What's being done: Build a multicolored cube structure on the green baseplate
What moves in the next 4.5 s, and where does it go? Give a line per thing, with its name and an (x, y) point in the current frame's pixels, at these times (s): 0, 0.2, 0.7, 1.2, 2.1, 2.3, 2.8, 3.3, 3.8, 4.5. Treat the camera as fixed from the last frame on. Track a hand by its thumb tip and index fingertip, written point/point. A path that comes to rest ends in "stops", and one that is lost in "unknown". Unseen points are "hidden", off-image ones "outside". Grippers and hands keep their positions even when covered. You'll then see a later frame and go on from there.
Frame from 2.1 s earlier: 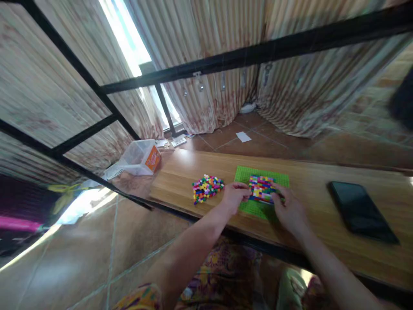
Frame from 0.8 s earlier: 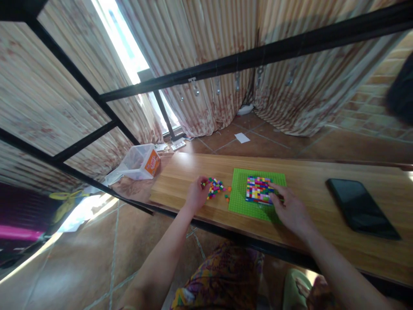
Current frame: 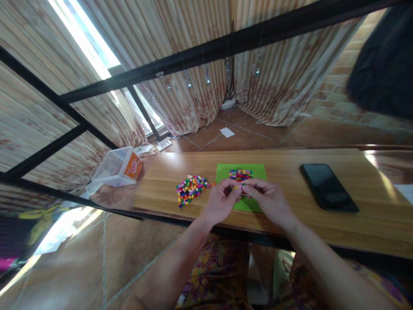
small yellow brick: hidden hidden hidden (221, 188) (222, 187) (220, 186) (220, 184) (218, 186) (213, 187) (212, 185)
left hand: (244, 189)/(242, 190) (243, 187)/(241, 192) (224, 184)/(224, 188) (225, 187)/(226, 189) (226, 188)/(228, 189) (224, 187)/(227, 186) (219, 185)/(221, 185) (217, 185)/(220, 187) (209, 180)/(216, 182) (207, 179)/(213, 178)
right hand: (243, 187)/(239, 187) (244, 187)/(240, 188) (251, 179)/(251, 177) (234, 168)/(233, 168) (232, 172)/(233, 171) (234, 172)/(234, 171) (220, 185)/(220, 183) (220, 187)/(220, 190) (214, 183)/(213, 183) (211, 186)/(209, 186)

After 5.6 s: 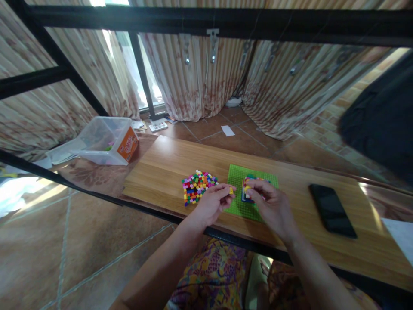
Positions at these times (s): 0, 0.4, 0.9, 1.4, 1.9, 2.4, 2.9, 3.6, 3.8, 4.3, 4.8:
small yellow brick: (247, 188) (267, 180) (251, 177) (249, 179) (249, 178) hidden hidden hidden hidden hidden hidden
small yellow brick: (231, 191) (224, 196) (223, 196) (223, 197) (224, 194) (223, 193) (223, 198) (240, 194) (246, 191) (253, 180) (249, 179)
left hand: (234, 189)/(235, 190) (227, 193)/(227, 194) (224, 194)/(226, 195) (225, 195)/(227, 197) (224, 192)/(228, 192) (224, 194)/(222, 191) (223, 198)/(222, 197) (222, 195)/(221, 194) stops
right hand: (248, 190)/(244, 185) (271, 182)/(267, 180) (253, 178)/(251, 178) (252, 178)/(250, 178) (253, 178)/(249, 180) (229, 194)/(227, 190) (223, 197)/(221, 198) (241, 192)/(237, 189) (248, 191)/(246, 188) (255, 181)/(255, 181) (252, 180)/(252, 180)

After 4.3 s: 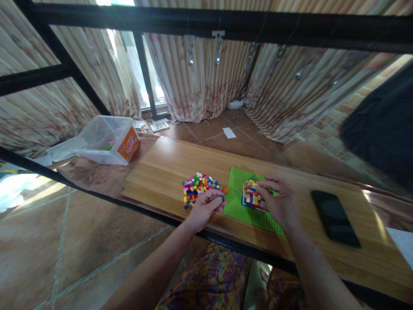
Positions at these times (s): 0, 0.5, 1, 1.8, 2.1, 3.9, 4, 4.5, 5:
right hand: (257, 185)/(257, 185) (254, 184)/(254, 184) (254, 179)/(253, 179) (249, 180)/(250, 180) (259, 174)/(254, 177) (260, 180)/(253, 180) (265, 181)/(258, 180) (270, 225)/(265, 219) (269, 286)/(264, 272)

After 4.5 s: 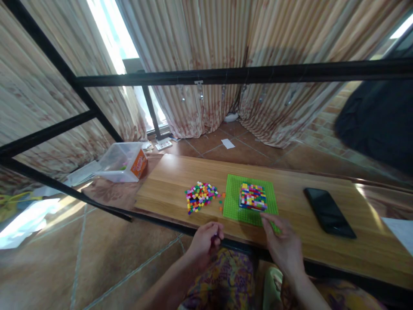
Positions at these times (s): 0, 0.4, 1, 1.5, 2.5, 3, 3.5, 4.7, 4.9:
pile of small multicolored bricks: (201, 195) (201, 195) (201, 195) (204, 193) (209, 192) stops
left hand: (221, 225)/(223, 229) (206, 209)/(208, 214) (177, 189)/(182, 192) (189, 189)/(194, 186) (194, 189)/(194, 185) (195, 189)/(196, 186) (195, 188)/(196, 186) (196, 190)/(198, 188) (196, 190)/(198, 189)
right hand: (263, 221)/(260, 217) (269, 278)/(264, 267) (210, 217)/(205, 215) (191, 220)/(187, 218) (225, 196)/(219, 193) (256, 185)/(253, 181) (250, 185)/(247, 181) (223, 210)/(220, 210) (221, 209)/(218, 211)

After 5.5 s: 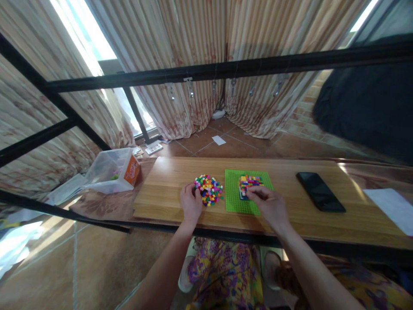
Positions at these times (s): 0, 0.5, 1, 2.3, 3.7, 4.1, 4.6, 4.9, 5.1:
left hand: (197, 190)/(197, 187) (197, 190)/(197, 187) (197, 191)/(198, 187) (197, 192)/(199, 188) (206, 194)/(206, 189) (201, 193)/(204, 190) (202, 193)/(204, 188) (205, 192)/(205, 188) (219, 193)/(219, 191)
right hand: (248, 192)/(247, 193) (249, 179)/(247, 181) (247, 180)/(247, 181) (227, 196)/(223, 195) (213, 184)/(210, 183) (214, 186)/(212, 185) (212, 187)/(212, 187) (215, 187)/(216, 187) (221, 190)/(221, 189)

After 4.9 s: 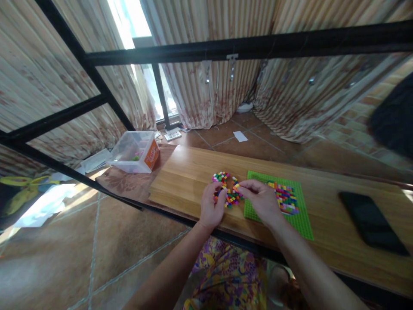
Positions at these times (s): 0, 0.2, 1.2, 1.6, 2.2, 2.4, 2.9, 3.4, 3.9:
small orange brick: (237, 186) (245, 189) (276, 182) (275, 182) hidden hidden hidden hidden hidden
small orange-yellow brick: hidden hidden (253, 205) (252, 205) (255, 203) (257, 202) (261, 211) (287, 193) (277, 184)
left hand: (225, 191)/(226, 185) (244, 196)/(243, 193) (256, 207)/(251, 210) (256, 207)/(251, 209) (258, 201)/(251, 201) (262, 204)/(256, 204) (265, 210)/(262, 217) (247, 198)/(244, 204) (238, 196)/(237, 195)
right hand: (237, 187)/(237, 187) (246, 193)/(245, 191) (280, 182)/(275, 181) (277, 182)/(273, 182) (278, 191)/(273, 189) (262, 205)/(257, 201) (265, 216)/(257, 212) (289, 193)/(285, 194) (281, 185)/(279, 186)

